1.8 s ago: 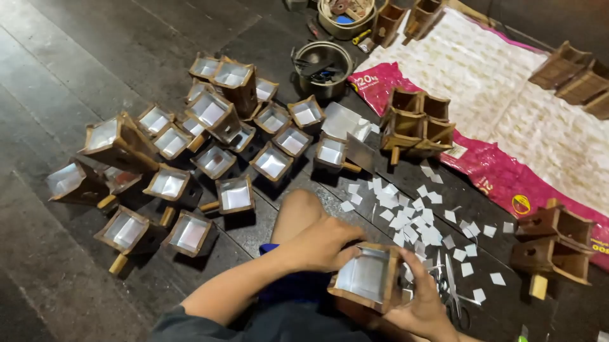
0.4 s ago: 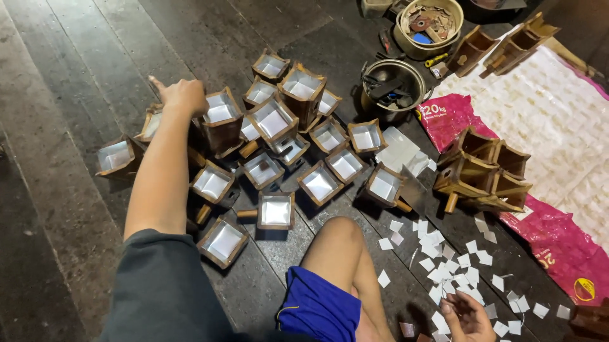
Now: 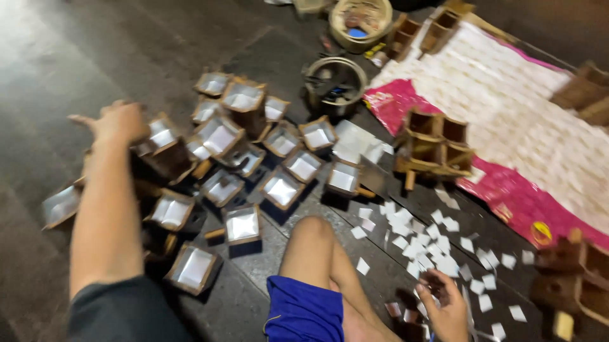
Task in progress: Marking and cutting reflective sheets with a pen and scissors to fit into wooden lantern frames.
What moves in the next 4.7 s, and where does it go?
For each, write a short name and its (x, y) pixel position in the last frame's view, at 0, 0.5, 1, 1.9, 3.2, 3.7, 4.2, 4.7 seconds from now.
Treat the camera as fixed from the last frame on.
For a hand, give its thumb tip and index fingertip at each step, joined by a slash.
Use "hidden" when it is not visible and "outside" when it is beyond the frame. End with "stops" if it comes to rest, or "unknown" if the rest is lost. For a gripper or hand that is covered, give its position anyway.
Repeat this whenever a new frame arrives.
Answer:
unlined wooden lantern frame: (419, 159) (419, 159) (419, 159) (425, 210) (407, 279) stops
square reflective sheet: (374, 178) (374, 178) (374, 178) (374, 178) (379, 155) (400, 294) (405, 315) (403, 301)
blue pen: hidden hidden (421, 305) hidden hidden (432, 324) (470, 322) (429, 303)
left hand: (138, 128)/(137, 118) (344, 208)/(334, 188) (384, 249)/(388, 247) (388, 246)/(390, 242) (380, 150)/(385, 138) (391, 265)/(386, 250) (387, 276)/(380, 270) (391, 271)/(383, 265)
right hand: (420, 291)/(428, 272) (396, 296)/(398, 286) (452, 205)/(462, 188) (432, 234)/(431, 226) (447, 316)/(454, 313) (426, 333)/(438, 340) (480, 318)/(479, 318) (420, 291)/(422, 290)

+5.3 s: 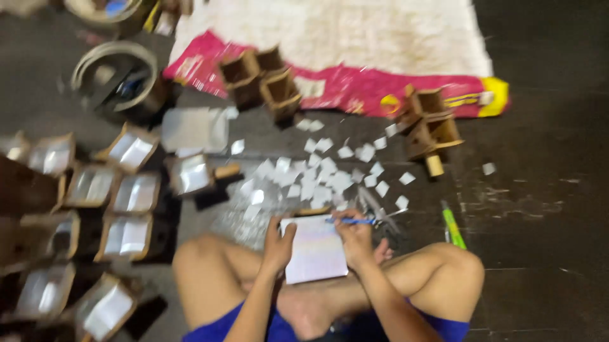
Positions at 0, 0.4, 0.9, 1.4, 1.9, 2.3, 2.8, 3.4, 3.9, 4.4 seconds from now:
square reflective sheet: (314, 249) (313, 262) (326, 218) (324, 218) (324, 218) (323, 219) stops
blue pen: (351, 221) (348, 234) (377, 190) (348, 189) (349, 187) (362, 192) (368, 199) stops
left hand: (294, 224)/(289, 218) (293, 240)/(287, 232) (312, 202)/(299, 184) (310, 198)/(299, 184) (311, 197)/(304, 189) (310, 199)/(301, 187) (305, 201)/(301, 191) stops
right hand: (335, 220)/(339, 217) (334, 236)/(336, 229) (359, 186)/(364, 182) (332, 191)/(334, 187) (332, 190)/(332, 189) (341, 190)/(346, 186) (348, 197)/(353, 195) stops

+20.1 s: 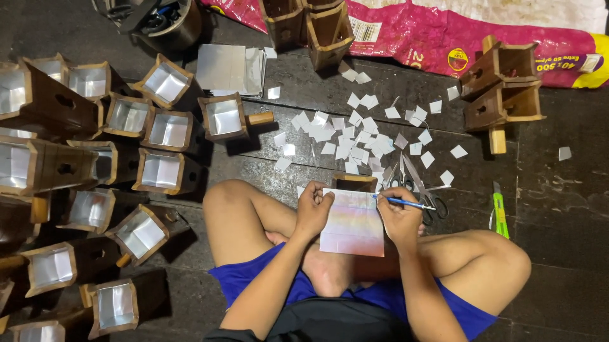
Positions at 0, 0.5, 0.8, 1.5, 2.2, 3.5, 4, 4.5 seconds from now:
square reflective sheet: (352, 222) (351, 222) (353, 222) (350, 223) (350, 222) (352, 222) (352, 221) (356, 173)
blue pen: (403, 202) (403, 202) (407, 202) (365, 198) (365, 199) (420, 209) (403, 237) (395, 208)
right hand: (380, 200)/(383, 198) (380, 200)/(382, 197) (383, 192)/(387, 192) (342, 193)/(347, 193) (343, 194)/(346, 194) (404, 189)/(398, 183) (377, 231)/(382, 231) (374, 201)/(384, 189)

